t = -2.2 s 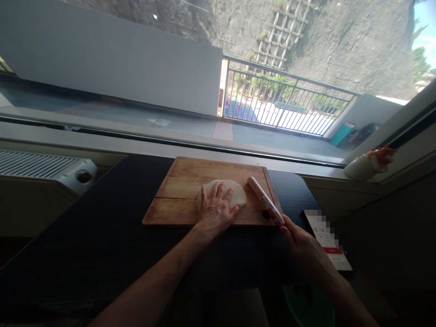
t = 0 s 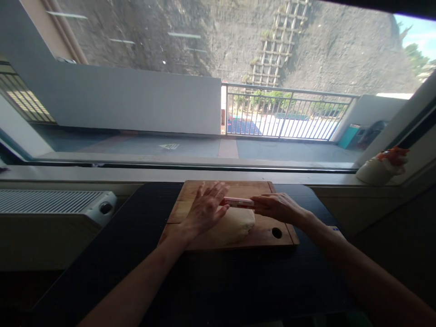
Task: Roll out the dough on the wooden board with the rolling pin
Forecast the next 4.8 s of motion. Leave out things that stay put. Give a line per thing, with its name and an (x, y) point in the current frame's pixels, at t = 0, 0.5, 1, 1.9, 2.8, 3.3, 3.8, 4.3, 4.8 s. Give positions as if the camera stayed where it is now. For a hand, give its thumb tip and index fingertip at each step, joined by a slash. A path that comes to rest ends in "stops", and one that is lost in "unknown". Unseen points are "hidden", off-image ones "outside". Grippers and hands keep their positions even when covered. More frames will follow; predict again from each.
wooden rolling pin with label: (238, 203) (208, 203) (211, 200) (206, 206) (196, 227) (206, 229) (193, 238) (211, 251) (222, 252)
left hand: (225, 207)/(227, 192) (203, 205)/(208, 197) (209, 204)/(214, 199) (206, 213)/(204, 204) (204, 227)/(196, 216) (206, 231)/(196, 219) (200, 239)/(196, 236) (191, 251)/(204, 236) (174, 243)/(180, 221)
right hand: (259, 210)/(253, 200) (263, 202)/(259, 195) (264, 202)/(259, 199) (264, 202)/(261, 199) (266, 202)/(261, 199) (267, 202)/(262, 200) (266, 207)/(261, 199) (244, 278)/(226, 256) (254, 292)/(237, 266)

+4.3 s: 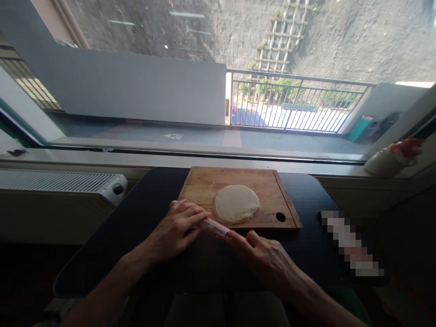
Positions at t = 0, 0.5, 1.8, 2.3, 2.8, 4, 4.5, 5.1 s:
wooden rolling pin with label: (217, 228) (227, 230) hidden hidden (246, 256) hidden hidden (291, 244)
left hand: (198, 227)/(211, 214) (182, 221)/(187, 202) (180, 223)/(188, 204) (180, 223)/(188, 204) (184, 223)/(191, 205) (228, 221)/(221, 196) stops
right hand: (248, 252)/(231, 232) (257, 265)/(241, 242) unknown

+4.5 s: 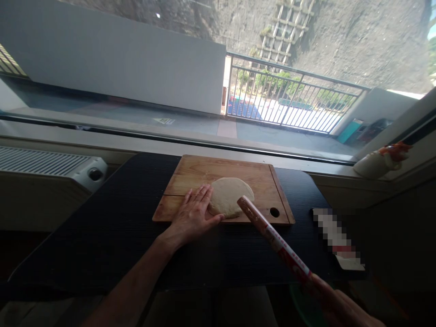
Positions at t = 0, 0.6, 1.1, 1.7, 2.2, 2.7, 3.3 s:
wooden rolling pin with label: hidden (284, 241) (284, 228) (272, 210) (275, 200) (233, 194) (225, 199)

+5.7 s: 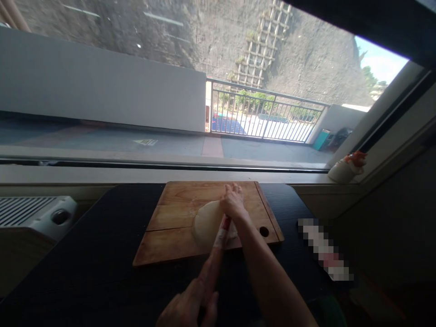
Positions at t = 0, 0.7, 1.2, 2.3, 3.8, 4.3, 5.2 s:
wooden rolling pin with label: (220, 240) (225, 240) (230, 236) (190, 223) (238, 225) (244, 221) (236, 219)
left hand: (210, 296)/(215, 261) (226, 299)/(230, 266) (230, 299)/(239, 272) (183, 231)/(187, 224) (216, 220)/(214, 204) (223, 207)/(221, 200) (216, 208)/(215, 201)
right hand: (225, 196)/(228, 187) (219, 195)/(223, 184) (221, 197)/(222, 184) (205, 219)/(201, 197) (275, 242)/(262, 224) (274, 242)/(263, 224) (267, 231)/(258, 216)

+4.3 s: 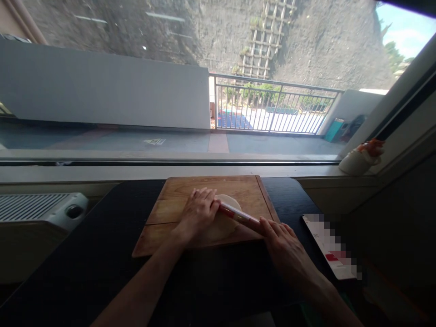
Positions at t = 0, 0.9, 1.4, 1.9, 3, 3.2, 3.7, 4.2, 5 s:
wooden rolling pin with label: (240, 216) (232, 214) (226, 216) (222, 211) (205, 214) (217, 215) (207, 216) (203, 218) (198, 220)
left hand: (218, 202)/(218, 195) (212, 203)/(211, 196) (200, 219)/(201, 206) (201, 209)/(202, 202) (195, 237)/(195, 219) (206, 261)/(214, 236) (204, 259)/(207, 235) (200, 266)/(200, 241) (187, 252)/(189, 233)
right hand: (271, 238)/(259, 219) (264, 227)/(254, 211) (265, 225)/(253, 211) (254, 220)/(247, 208) (209, 192)/(209, 195) (222, 202)/(218, 192) (206, 201)/(203, 203) (193, 203)/(192, 205) (193, 209)/(192, 210)

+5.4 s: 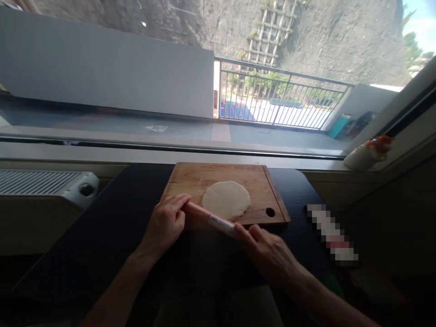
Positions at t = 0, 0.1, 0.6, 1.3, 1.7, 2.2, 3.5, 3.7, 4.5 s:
wooden rolling pin with label: (219, 223) (218, 231) (216, 227) (210, 232) (215, 230) (221, 226) (219, 224) (217, 222) (231, 227)
left hand: (181, 210)/(192, 197) (184, 208)/(195, 193) (178, 204)/(185, 186) (168, 193)/(176, 187) stops
right hand: (251, 240)/(237, 222) (245, 256)/(232, 232) (238, 255)/(229, 230) (236, 259)/(225, 233) (238, 264)/(227, 238) (242, 261)/(232, 235) (237, 258)/(227, 233) (235, 256)/(226, 232) (259, 247)/(245, 229)

